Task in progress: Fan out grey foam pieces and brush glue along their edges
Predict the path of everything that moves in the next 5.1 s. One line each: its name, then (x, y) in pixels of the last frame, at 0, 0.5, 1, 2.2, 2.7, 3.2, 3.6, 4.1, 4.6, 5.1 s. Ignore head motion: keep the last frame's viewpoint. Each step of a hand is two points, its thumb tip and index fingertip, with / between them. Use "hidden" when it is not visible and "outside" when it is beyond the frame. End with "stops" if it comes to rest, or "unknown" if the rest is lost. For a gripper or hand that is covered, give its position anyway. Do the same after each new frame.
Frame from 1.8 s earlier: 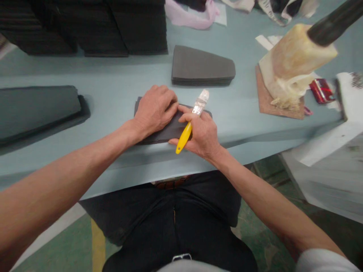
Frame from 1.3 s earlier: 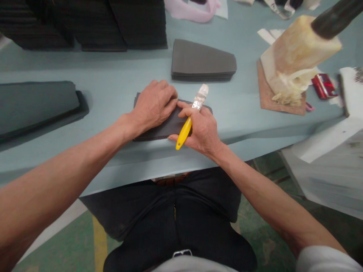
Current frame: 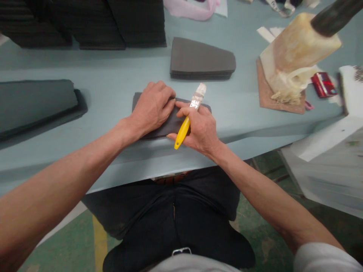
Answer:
yellow-handled glue brush: (190, 116) (190, 116) (190, 117) (189, 117) (185, 120) (182, 121) (181, 121) (180, 122) (180, 120) (183, 121)
left hand: (173, 100)/(174, 103) (173, 100)/(174, 103) (174, 100)/(174, 106) (156, 81)/(158, 80) (168, 107)/(171, 108) (171, 106)/(170, 107) (171, 106)/(170, 109) (171, 105)/(170, 109) (169, 105)/(169, 110) (168, 106)/(170, 111)
right hand: (165, 135)/(176, 117) (165, 136)/(176, 117) (167, 134)/(176, 117) (174, 125)/(175, 115) (172, 125)/(172, 117) (169, 125)/(170, 115) (171, 124)/(170, 115) (170, 125)/(169, 115) (169, 124)/(169, 114) (177, 124)/(171, 115)

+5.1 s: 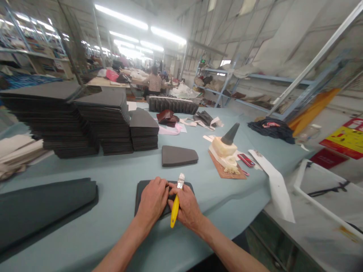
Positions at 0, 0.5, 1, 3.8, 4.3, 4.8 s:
yellow-handled glue brush: (178, 199) (176, 200) (183, 201) (253, 153) (253, 153) (256, 156)
right hand: (173, 202)/(168, 195) (171, 202)/(168, 196) (174, 203)/(175, 195) (249, 150)/(249, 157) stops

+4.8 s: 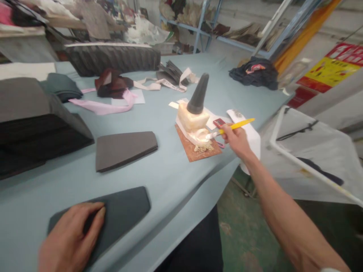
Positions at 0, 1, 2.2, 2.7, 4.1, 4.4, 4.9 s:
yellow-handled glue brush: (229, 128) (152, 130) (106, 121) (111, 121) (163, 117) (151, 122) (108, 152)
left hand: (101, 214)/(100, 211) (89, 183)/(94, 184) (116, 160)/(121, 157) (116, 160)/(120, 158) (117, 157)/(120, 154) (105, 153)/(116, 150) (98, 154)/(116, 152)
right hand: (220, 123)/(221, 132) (138, 123)/(147, 134) (88, 128)/(99, 129) (94, 129)/(106, 129) (151, 124)/(156, 125) (138, 130)/(142, 130) (92, 163)/(96, 163)

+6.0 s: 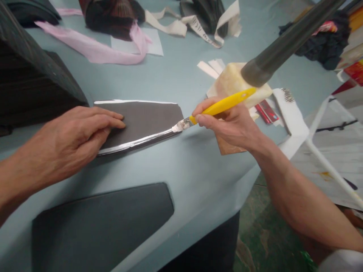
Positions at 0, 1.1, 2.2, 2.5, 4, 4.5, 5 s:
yellow-handled glue brush: (213, 110) (235, 148) (306, 243) (289, 254) outside hidden hidden
grey tapered foam piece: (141, 123) (144, 122) outside hidden outside hidden hidden
left hand: (109, 131)/(124, 129) (119, 149)/(125, 128) unknown
right hand: (191, 121)/(193, 120) (213, 142)/(212, 147) (278, 227)/(261, 209) (255, 238)/(242, 217) unknown

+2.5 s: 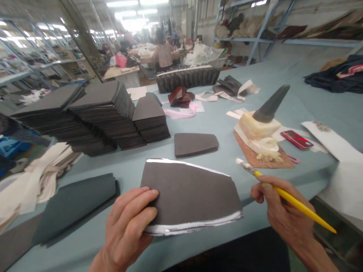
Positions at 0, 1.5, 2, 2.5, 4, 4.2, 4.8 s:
yellow-handled glue brush: (281, 193) (299, 225) (270, 199) (222, 155) (224, 178) stops
grey tapered foam piece: (190, 196) (187, 222) (192, 219) (165, 182) (186, 177) (189, 181) (187, 182)
left hand: (152, 210)/(154, 212) (142, 242)/(147, 241) (133, 249)/(134, 261) (116, 245)/(124, 225) (155, 187)/(148, 195) (158, 191)/(151, 200) (157, 191)/(150, 202)
right hand: (259, 183)/(254, 179) (243, 235)/(238, 213) unknown

